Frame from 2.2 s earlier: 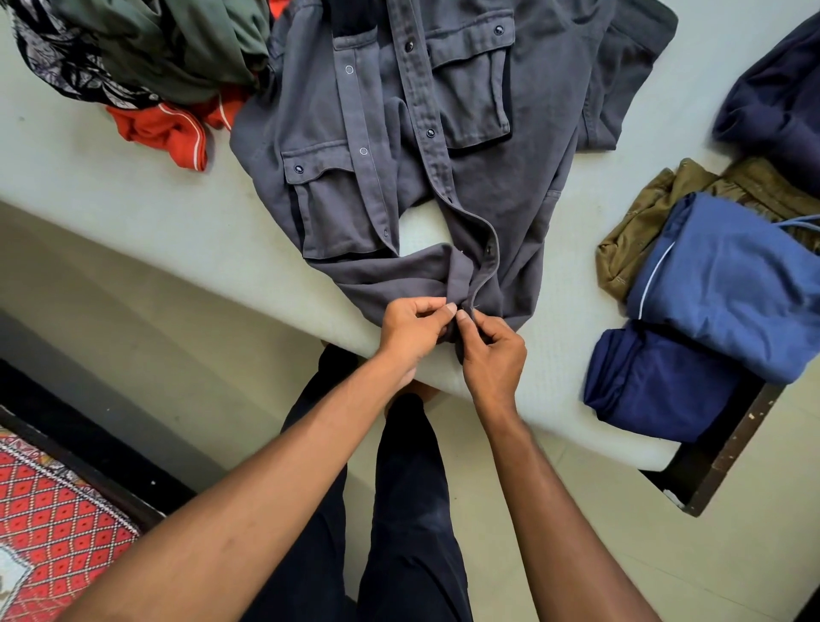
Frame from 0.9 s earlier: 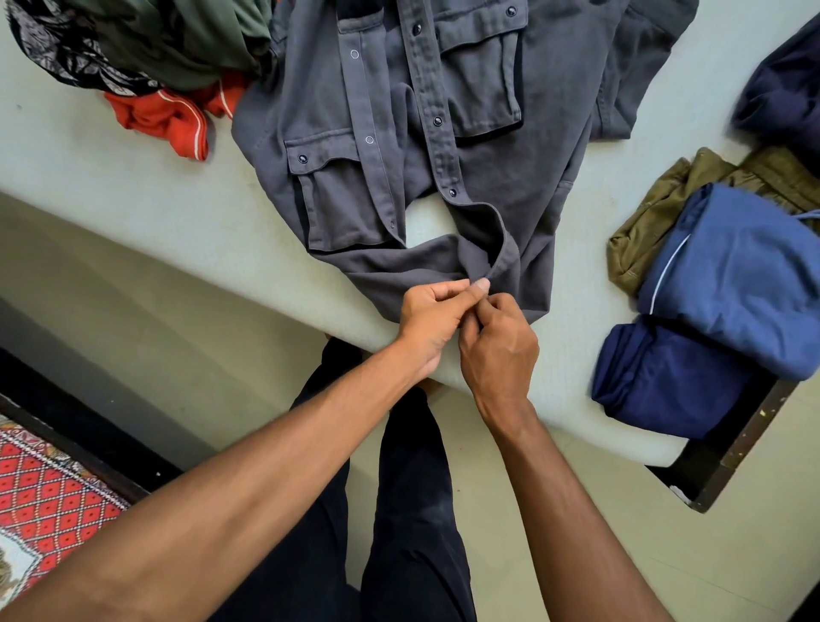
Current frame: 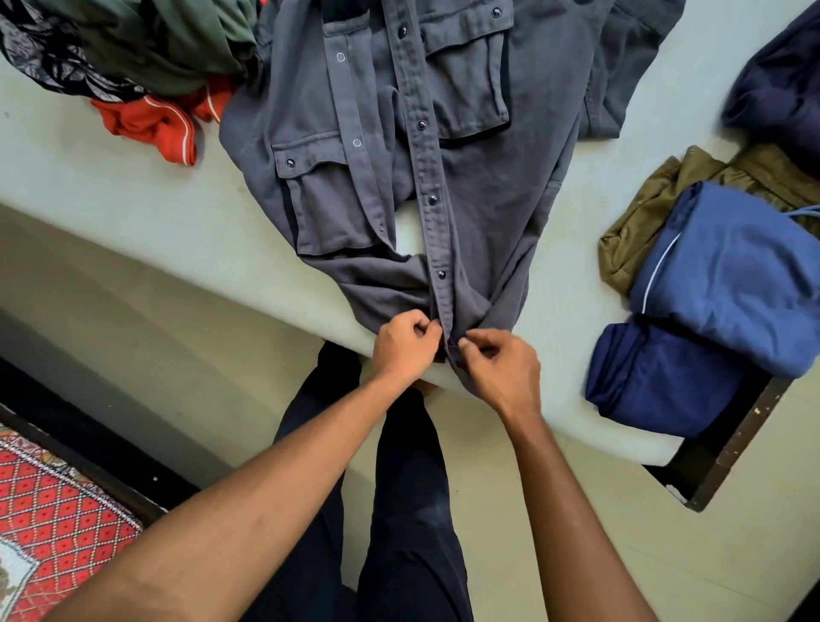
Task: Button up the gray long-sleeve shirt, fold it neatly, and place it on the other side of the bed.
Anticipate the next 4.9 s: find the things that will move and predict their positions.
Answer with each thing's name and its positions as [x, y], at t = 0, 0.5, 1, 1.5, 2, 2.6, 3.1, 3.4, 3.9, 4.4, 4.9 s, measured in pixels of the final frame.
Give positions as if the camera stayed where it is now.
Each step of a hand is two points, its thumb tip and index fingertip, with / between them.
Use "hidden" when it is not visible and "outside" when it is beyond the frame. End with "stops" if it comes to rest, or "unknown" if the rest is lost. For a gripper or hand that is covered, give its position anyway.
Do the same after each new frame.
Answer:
left hand: [442, 321]/[432, 338] [429, 269]/[434, 271] [436, 264]/[440, 273] [438, 263]/[438, 265] [442, 268]/[442, 267] [438, 272]/[442, 266] [409, 237]/[408, 226] [416, 278]/[425, 272] [394, 274]/[391, 289] [419, 242]/[417, 261] [426, 258]/[397, 243]
right hand: [465, 339]/[467, 332] [440, 285]/[450, 268] [455, 270]/[454, 262] [462, 274]/[464, 265] [452, 274]/[452, 266] [446, 268]/[448, 292] [425, 243]/[447, 214] [461, 236]/[455, 236] [443, 264]/[434, 244] [456, 260]/[441, 237] [467, 258]/[453, 232]

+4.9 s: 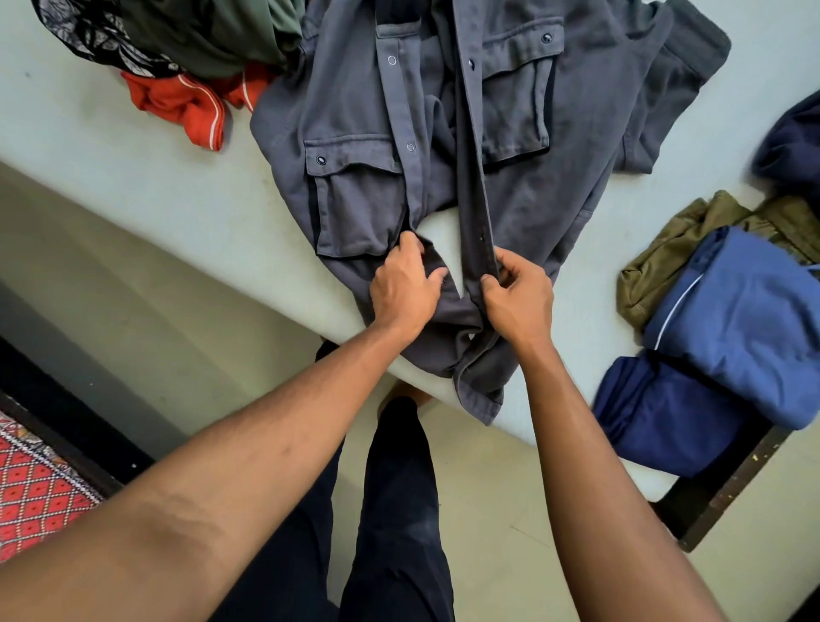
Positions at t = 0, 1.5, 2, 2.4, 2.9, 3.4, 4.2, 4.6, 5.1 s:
left hand: [446, 272]/[418, 253] [432, 249]/[427, 245] [426, 209]/[425, 197] [431, 223]/[408, 228] [420, 245]/[411, 271] [424, 232]/[410, 258] [421, 232]/[421, 252] [421, 237]/[423, 253] [423, 241]/[428, 253]
right hand: [488, 277]/[477, 249] [479, 279]/[466, 229] [458, 263]/[449, 218] [447, 241]/[444, 233] [440, 232]/[441, 224] [449, 240]/[450, 233] [433, 243]/[436, 231] [431, 243]/[433, 233] [428, 245]/[421, 249]

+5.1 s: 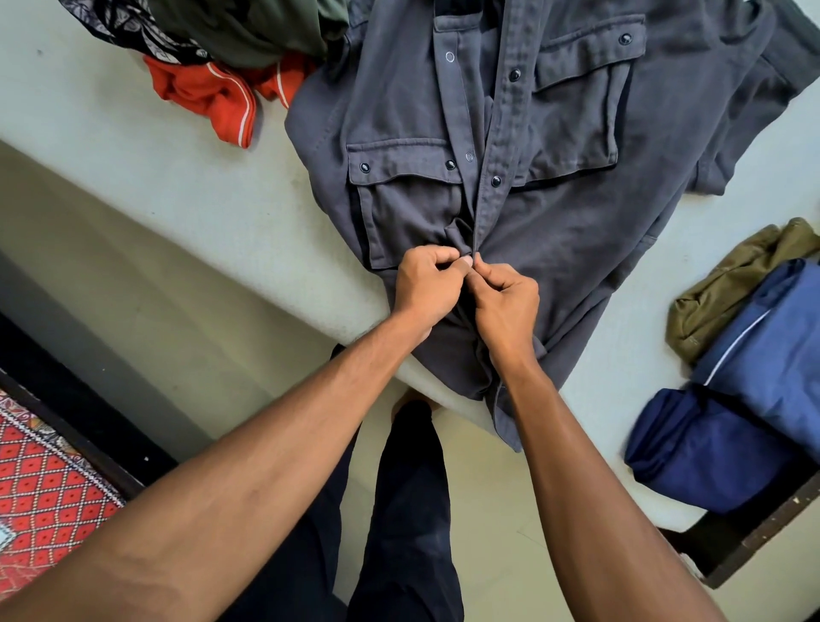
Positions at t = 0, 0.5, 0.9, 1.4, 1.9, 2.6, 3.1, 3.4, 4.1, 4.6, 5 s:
gray hooded long-sleeve shirt: [501, 146] [510, 159] [506, 164] [512, 164] [502, 161] [515, 161] [518, 162] [514, 160] [507, 161] [504, 155] [498, 157]
left hand: [465, 259]/[470, 272] [481, 317]/[474, 307] [450, 285]/[455, 284] [482, 267]/[477, 272] [474, 252]/[454, 229] [474, 238]/[474, 243] [483, 216]/[479, 204] [486, 224]/[483, 219] [486, 223]/[489, 220] [459, 233]/[467, 227] [455, 181]/[458, 151]
right hand: [470, 264]/[461, 267] [493, 328]/[498, 307] [500, 314]/[506, 290] [508, 341]/[499, 302] [491, 219]/[510, 204] [519, 236]/[517, 220] [513, 244]/[512, 223] [501, 234]/[506, 217] [492, 234]/[485, 227] [498, 241]/[500, 228] [479, 155]/[502, 154]

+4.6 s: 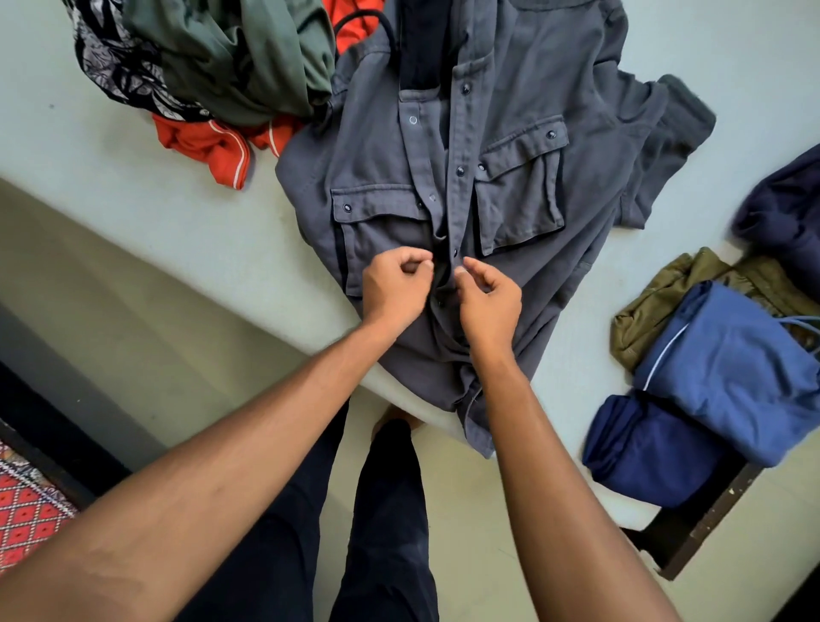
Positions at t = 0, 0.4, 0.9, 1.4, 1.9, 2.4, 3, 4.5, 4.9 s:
gray hooded long-sleeve shirt: [461, 197] [457, 199] [481, 203] [474, 193] [464, 194] stops
left hand: [427, 262]/[433, 257] [421, 218]/[424, 194] [457, 187]/[458, 173] [447, 132]/[450, 120] [443, 175]/[426, 151] [440, 158]/[437, 164] [444, 157]/[441, 158] [446, 161]/[450, 160] [443, 172]/[444, 171]
right hand: [459, 268]/[462, 257] [441, 197]/[461, 197] [506, 214]/[495, 199] [474, 197]/[469, 164] [456, 165]/[457, 162] [468, 170]/[473, 166] [461, 170]/[461, 162] [447, 173]/[434, 199] [446, 200]/[448, 195]

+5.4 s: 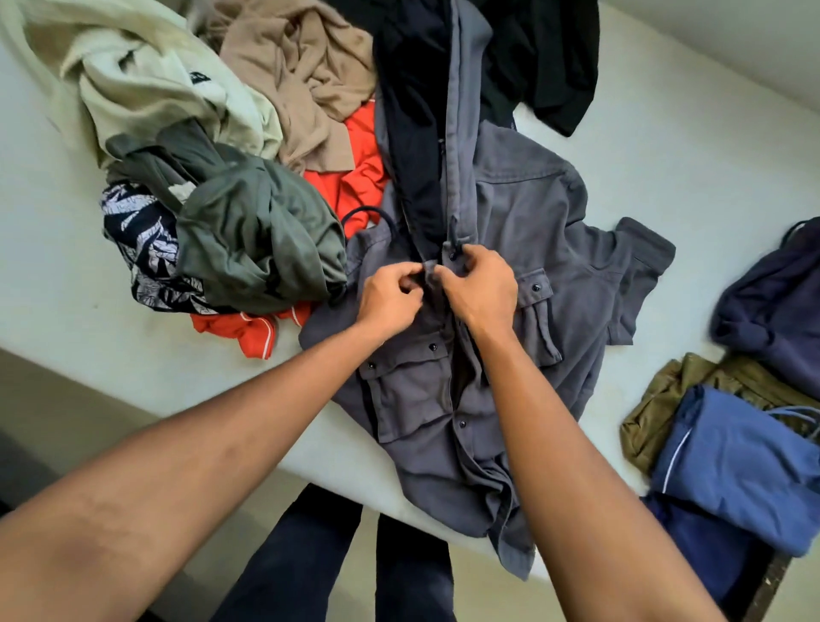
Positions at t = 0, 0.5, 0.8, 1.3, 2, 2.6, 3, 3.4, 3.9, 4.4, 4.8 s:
gray hooded long-sleeve shirt: [468, 340] [486, 331] [482, 332] [465, 328] [483, 324] stops
left hand: [417, 291]/[420, 269] [461, 269]/[443, 266] [455, 264]/[446, 258] [424, 266]/[421, 264] [486, 222]/[474, 232] [482, 239]/[466, 236] [468, 262]/[465, 259] [428, 276]/[430, 268] [449, 267]/[450, 259] [447, 240]/[453, 243] [449, 239]/[452, 241]
right hand: [440, 263]/[460, 252] [502, 267]/[495, 263] [479, 260]/[474, 265] [440, 262]/[445, 259] [486, 248]/[491, 248] [489, 247]/[496, 242] [499, 252]/[503, 247] [471, 264]/[476, 257] [458, 266]/[462, 261] [448, 253]/[451, 251] [457, 252]/[463, 249]

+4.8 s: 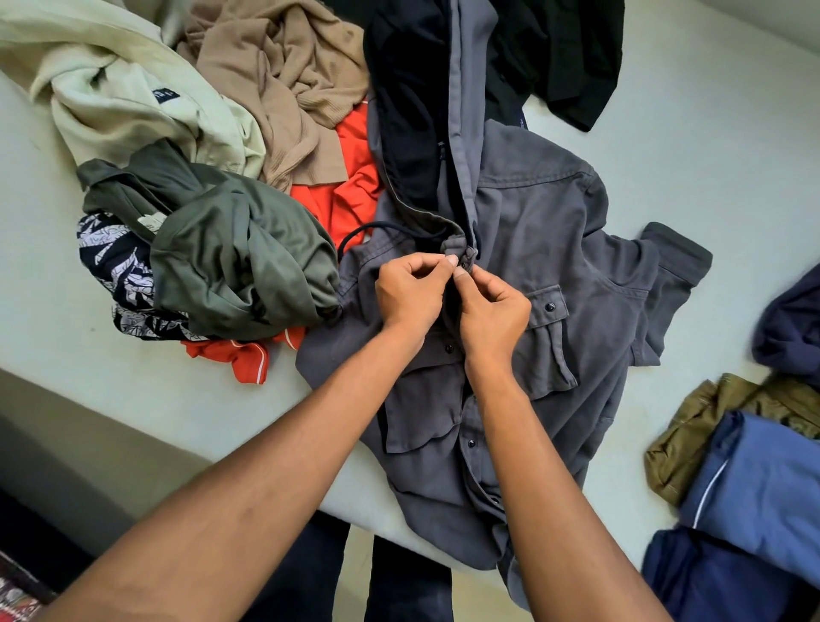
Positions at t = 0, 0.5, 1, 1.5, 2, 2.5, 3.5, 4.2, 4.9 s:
gray hooded long-sleeve shirt: [483, 351] [483, 352] [482, 353] [483, 351] [484, 351] [484, 353] [485, 349] [475, 341] [501, 389]
left hand: [449, 257]/[451, 259] [450, 271]/[451, 260] [462, 261]/[454, 262] [465, 261]/[470, 263] [456, 260]/[465, 269] [455, 261]/[459, 267] [456, 262]/[450, 265] [395, 211]/[380, 203] [381, 207]/[373, 201]
right hand: [458, 271]/[466, 266] [457, 269]/[460, 262] [461, 266]/[456, 304] [467, 267]/[468, 295] [458, 283]/[448, 279] [466, 283]/[459, 265] [505, 245]/[495, 225] [516, 141]/[536, 142] [776, 250]/[769, 242]

